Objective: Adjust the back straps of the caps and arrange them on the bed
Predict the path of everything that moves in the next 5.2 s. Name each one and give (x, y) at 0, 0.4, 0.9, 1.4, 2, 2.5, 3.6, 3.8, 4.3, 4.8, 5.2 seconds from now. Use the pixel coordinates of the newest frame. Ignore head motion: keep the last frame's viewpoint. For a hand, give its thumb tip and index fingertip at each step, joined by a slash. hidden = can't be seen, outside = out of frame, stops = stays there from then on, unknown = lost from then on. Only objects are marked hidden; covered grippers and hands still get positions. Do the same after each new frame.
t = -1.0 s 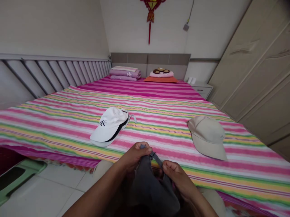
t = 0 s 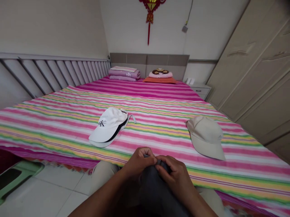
left hand: (158, 159)/(153, 161) (157, 161)/(155, 162) (161, 166)/(160, 165) (160, 165)/(161, 167) (161, 165)/(159, 166) (160, 165)/(159, 166) (159, 164)/(156, 164) (160, 164)/(157, 164) (159, 161)/(157, 162) (158, 161)/(157, 162) (158, 163)/(154, 162)
right hand: (158, 165)/(154, 159) (161, 164)/(155, 158) (161, 159)/(161, 163) (166, 156)/(167, 162) (167, 160)/(167, 164) (166, 156)/(166, 161) (158, 161)/(165, 165) (159, 161)/(163, 168) (162, 165)/(162, 161) (160, 167)/(157, 156) (158, 167)/(158, 166)

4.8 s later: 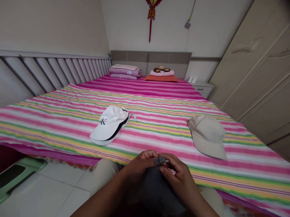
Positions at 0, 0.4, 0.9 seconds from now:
right hand: (161, 165)/(158, 155) (159, 165)/(159, 164) (159, 166)/(159, 163)

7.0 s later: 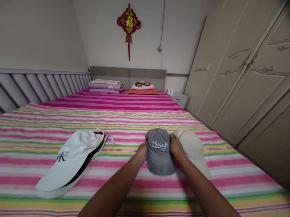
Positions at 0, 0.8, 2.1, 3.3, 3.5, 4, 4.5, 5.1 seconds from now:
gray cap with Always lettering: (160, 151) (161, 152) (157, 160) stops
white CK cap: (72, 157) (72, 157) (72, 157) (71, 148) (73, 144) (118, 173) (126, 185) (126, 208)
left hand: (150, 142)/(152, 142) (151, 146)/(150, 144) (70, 189)/(69, 186) (55, 168)/(55, 170) (65, 172)/(64, 171) outside/(109, 204) outside/(102, 204) (94, 198)/(105, 197)
right hand: (168, 137)/(168, 137) (164, 160)/(173, 152) (142, 215)/(137, 207) outside/(128, 213) outside/(124, 213) (129, 184)/(124, 169) (150, 178)/(140, 172) (146, 189)/(139, 186)

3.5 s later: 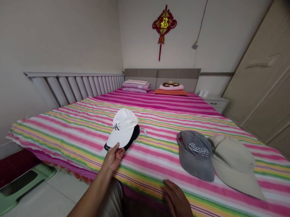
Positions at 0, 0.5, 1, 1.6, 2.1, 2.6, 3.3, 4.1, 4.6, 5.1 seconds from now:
white CK cap: (122, 127) (157, 156) (164, 167) (165, 183) (164, 183) (166, 181) (174, 195) (176, 211) outside outside
left hand: (120, 145)/(119, 143) (150, 188)/(149, 177) (142, 181)/(146, 174) (145, 165)/(151, 169) (137, 157)/(156, 155) (142, 153)/(156, 158) (149, 168)/(152, 165) (158, 168)/(157, 172) (163, 173)/(163, 173) (164, 172)/(164, 174)
right hand: (167, 197)/(162, 188) (175, 163)/(168, 152) (190, 166)/(179, 160) (187, 175)/(178, 171) (185, 173)/(176, 168) (188, 174)/(180, 168) (206, 181)/(198, 176) (206, 189)/(198, 184) (206, 187)/(199, 190) (193, 183)/(191, 187)

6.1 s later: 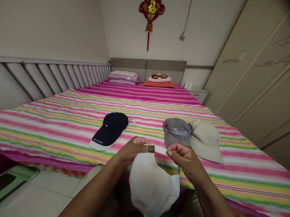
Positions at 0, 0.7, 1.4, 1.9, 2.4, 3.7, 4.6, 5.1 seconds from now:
white CK cap: (153, 183) (148, 181) (145, 168) (145, 171) (148, 176) (149, 184) stops
left hand: (151, 148)/(150, 151) (150, 151)/(150, 154) (149, 145)/(148, 150) (150, 146)/(149, 151) (153, 147)/(154, 147) (155, 158)/(154, 152) (155, 159)/(154, 153) (153, 157)/(153, 151)
right hand: (167, 150)/(168, 155) (158, 152)/(158, 158) (154, 147)/(156, 151) (154, 148)/(157, 152) (157, 149)/(159, 154) (158, 151)/(157, 157) (157, 151)/(157, 155) (158, 153)/(163, 152)

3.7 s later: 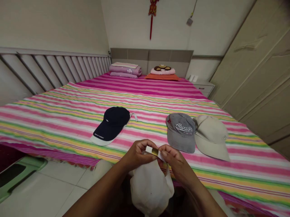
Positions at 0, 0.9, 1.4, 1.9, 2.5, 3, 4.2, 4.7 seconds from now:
left hand: (158, 157)/(156, 150) (157, 158)/(156, 151) (155, 156)/(155, 148) (152, 150)/(156, 148) (152, 150)/(154, 149) (155, 155)/(155, 151) (157, 158)/(158, 151) (153, 158)/(154, 148)
right hand: (161, 150)/(160, 155) (160, 149)/(160, 153) (161, 152)/(166, 150) (159, 151)/(166, 150) (158, 153)/(161, 160) (158, 153)/(164, 161) (159, 151)/(162, 158) (155, 162)/(153, 159)

